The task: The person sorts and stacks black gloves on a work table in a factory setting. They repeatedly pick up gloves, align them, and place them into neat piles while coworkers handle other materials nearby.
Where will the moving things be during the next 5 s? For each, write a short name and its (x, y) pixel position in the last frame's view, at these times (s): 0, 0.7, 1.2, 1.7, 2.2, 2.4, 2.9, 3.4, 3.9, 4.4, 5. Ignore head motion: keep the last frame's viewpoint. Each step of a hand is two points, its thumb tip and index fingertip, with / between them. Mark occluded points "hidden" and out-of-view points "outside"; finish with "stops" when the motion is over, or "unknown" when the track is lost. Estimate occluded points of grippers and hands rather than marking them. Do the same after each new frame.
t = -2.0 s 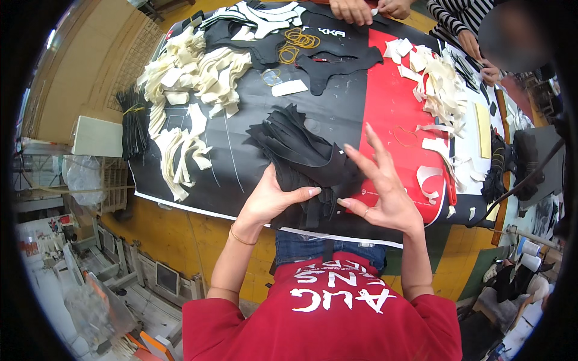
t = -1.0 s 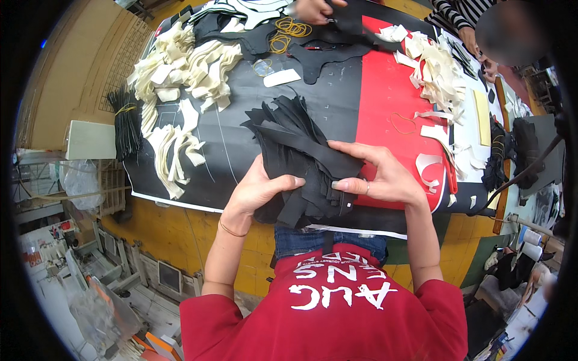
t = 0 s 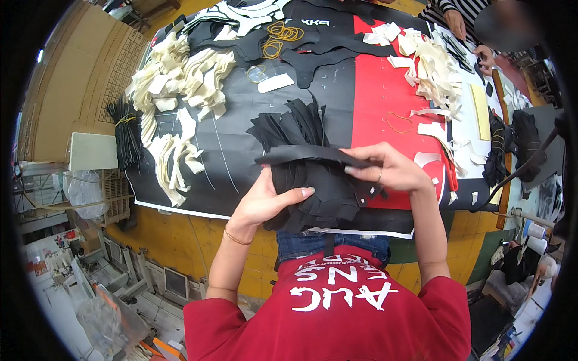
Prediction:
stack of black fabric pieces: (307, 180) (303, 179) (296, 177) (295, 177) (299, 181) (297, 179) (285, 173) (272, 172) (287, 168) (292, 175) (286, 170)
bundle of black fabric pieces: (330, 162) (330, 161) (346, 159) (335, 153) (343, 143) (346, 133) (363, 102) (352, 120) stops
left hand: (310, 191)/(305, 158) (316, 210)/(314, 162) (306, 204)/(305, 160) (315, 189)/(313, 160) (296, 192)/(304, 171) (295, 188)/(302, 167) (274, 188)/(282, 165) (263, 185)/(265, 156) (280, 188)/(287, 161) (287, 176)/(289, 162) (285, 179)/(286, 161)
right hand: (347, 173)/(332, 154) (335, 230)/(327, 140) (367, 213)/(337, 141) (328, 205)/(338, 127) (350, 173)/(341, 119) (348, 169)/(343, 116) (380, 133)/(364, 87) (356, 165)/(367, 102) (318, 216)/(309, 171) (341, 168)/(342, 161) (388, 152)/(391, 122)

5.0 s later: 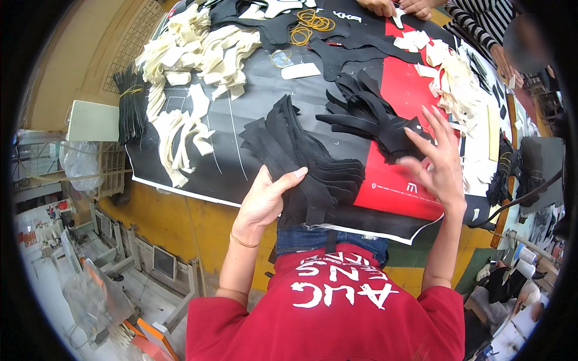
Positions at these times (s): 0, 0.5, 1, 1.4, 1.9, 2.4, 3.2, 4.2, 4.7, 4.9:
stack of black fabric pieces: (303, 162) (303, 160) (306, 160) (309, 160) (308, 160) (260, 182) (267, 182) (280, 167) (290, 168) (295, 170)
bundle of black fabric pieces: (377, 122) (377, 122) (377, 122) (377, 122) (377, 122) (377, 122) (377, 122) (368, 91) (368, 116) (368, 116)
yellow rubber band: hidden hidden hidden hidden hidden hidden hidden (418, 100) (393, 112) (391, 112)
left hand: (301, 172)/(302, 154) (302, 184)/(308, 157) (298, 179)/(305, 155) (299, 174)/(297, 167) (303, 175)/(304, 150) (260, 162)/(257, 166) (256, 161)/(257, 168) (264, 170)/(275, 163) (281, 173)/(289, 160) (285, 177)/(294, 162)
right hand: (405, 159)/(412, 129) (333, 192)/(342, 172) (425, 131)/(435, 122) (320, 209)/(335, 191) (330, 207)/(354, 181) (306, 272)/(297, 229) (362, 188)/(380, 139) (405, 128)/(397, 101) (403, 156)/(415, 131) (393, 128)/(399, 115)

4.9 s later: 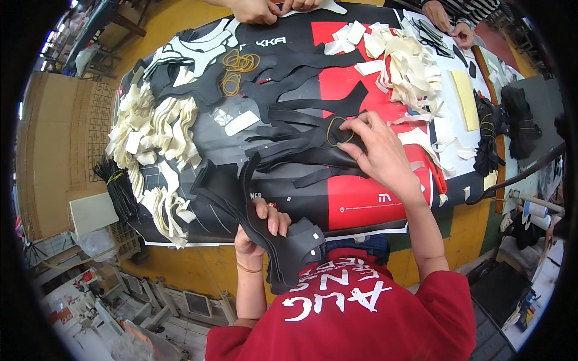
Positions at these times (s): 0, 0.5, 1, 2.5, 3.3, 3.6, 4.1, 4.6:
stack of black fabric pieces: (260, 221) (259, 225) (253, 219) (256, 222) (263, 206) (266, 206) (259, 216) (173, 197)
left hand: (254, 231)/(258, 214) (252, 227)/(260, 209) (273, 222)/(276, 198) (260, 218)/(262, 202) (255, 215)/(253, 194) (253, 220)/(250, 195) (211, 255)/(212, 211) (191, 263)/(176, 227)
right hand: (348, 144)/(351, 129) (404, 117)/(409, 111) (296, 271)/(288, 209) (293, 223)/(285, 189) (278, 231)/(269, 189) (272, 227)/(266, 191) (287, 213)/(273, 195) (206, 198)/(204, 171)

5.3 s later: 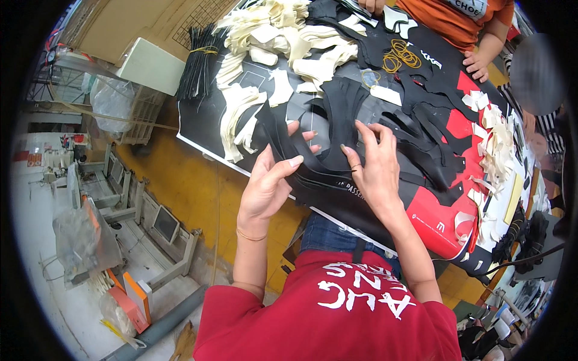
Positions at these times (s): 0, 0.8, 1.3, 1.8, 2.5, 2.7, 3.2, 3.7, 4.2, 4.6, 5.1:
forked black fabric piece: hidden (329, 179) (330, 177) (293, 205) (337, 184) (350, 176) (332, 130) hidden hidden hidden hidden
narrow black fabric piece: hidden hidden hidden hidden (299, 193) (291, 191) (261, 205) (367, 223) (428, 239) (429, 172) hidden
left hand: (297, 158)/(297, 125) (302, 189)/(326, 130) (331, 175)/(324, 138) (279, 180)/(283, 156) (310, 170)/(324, 148) (296, 165)/(318, 145) (221, 151)/(221, 163) (322, 157)/(344, 184) (427, 195)/(430, 214) (409, 164)/(411, 137) (416, 197)/(438, 161)
right hand: (349, 147)/(362, 123) (361, 183)/(347, 178) (355, 196)/(351, 184) (313, 261)/(315, 222) (350, 202)/(344, 176) (362, 192)/(355, 168) (347, 147)/(349, 113) (371, 200)/(369, 171) (430, 245)/(427, 237) (436, 185)/(442, 177) (447, 144)/(454, 132)

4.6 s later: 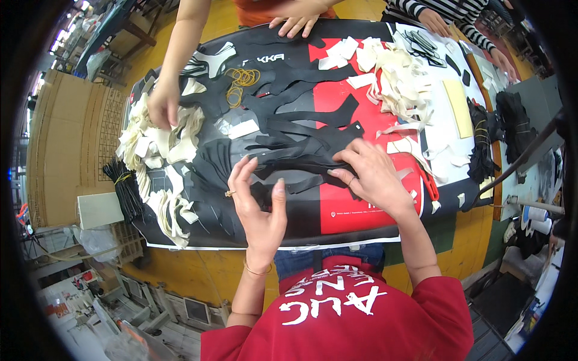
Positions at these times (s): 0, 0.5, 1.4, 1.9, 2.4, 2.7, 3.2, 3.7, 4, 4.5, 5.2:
bundle of black fabric pieces: (312, 149) (312, 149) (318, 163) (319, 169) (325, 172) (323, 178) (316, 178) (319, 185) (315, 197) (310, 207) (310, 205)
curved black fabric piece: (330, 116) (323, 116) (337, 123) stops
left hand: (280, 183)/(263, 161) (334, 190)/(330, 147) (328, 200)/(333, 175) (329, 199)/(336, 159) (320, 197)/(329, 182) (313, 208)/(319, 204) (309, 204)/(324, 175) (309, 200)/(316, 189) (307, 206)/(318, 187) (306, 216)/(307, 223) (303, 214)/(309, 205)
right hand: (335, 173)/(341, 160) (332, 122)/(332, 105) (346, 139)/(345, 124) (352, 165)/(355, 151) (354, 179)/(356, 164) (341, 175)/(351, 154) (342, 201)/(342, 181) (332, 184)/(332, 165) (343, 210)/(336, 195) (339, 221)/(337, 201) (364, 176)/(363, 158)

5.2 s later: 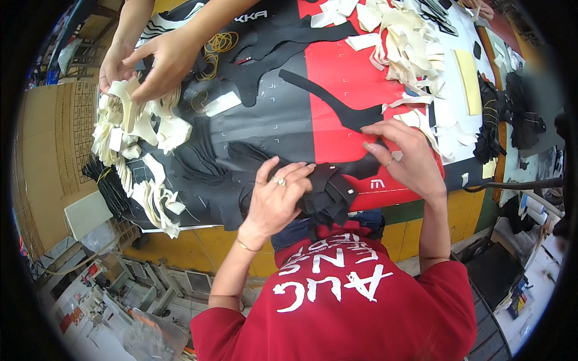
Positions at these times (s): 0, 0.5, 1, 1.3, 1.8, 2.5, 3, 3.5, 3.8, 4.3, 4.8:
stack of black fabric pieces: (201, 167) (201, 167) (201, 167) (201, 167) (201, 167) (204, 188) (179, 177) (166, 190) stops
bundle of black fabric pieces: (305, 185) (322, 172) (337, 177) (366, 227) (322, 158) (344, 152) (343, 151) (342, 153) (300, 170) (281, 163) (287, 95)
left hand: (298, 194)/(305, 188) (317, 188)/(330, 166) (348, 201)/(364, 156) (355, 253)/(374, 196) (323, 146)/(313, 125) (287, 184)/(260, 153) (221, 197)/(221, 178) (242, 213)/(223, 184) (298, 170)/(314, 149) (287, 166)/(288, 142) (256, 128)/(247, 102)
right hand: (367, 154)/(365, 134) (369, 172)/(374, 154) (378, 130)/(378, 98) (346, 123)/(353, 101) (339, 172)/(324, 148) (347, 174)/(342, 153) (348, 174)/(344, 150) (342, 182)/(340, 140) (314, 216)/(315, 151) (291, 202)/(307, 150) (319, 113)/(301, 61)

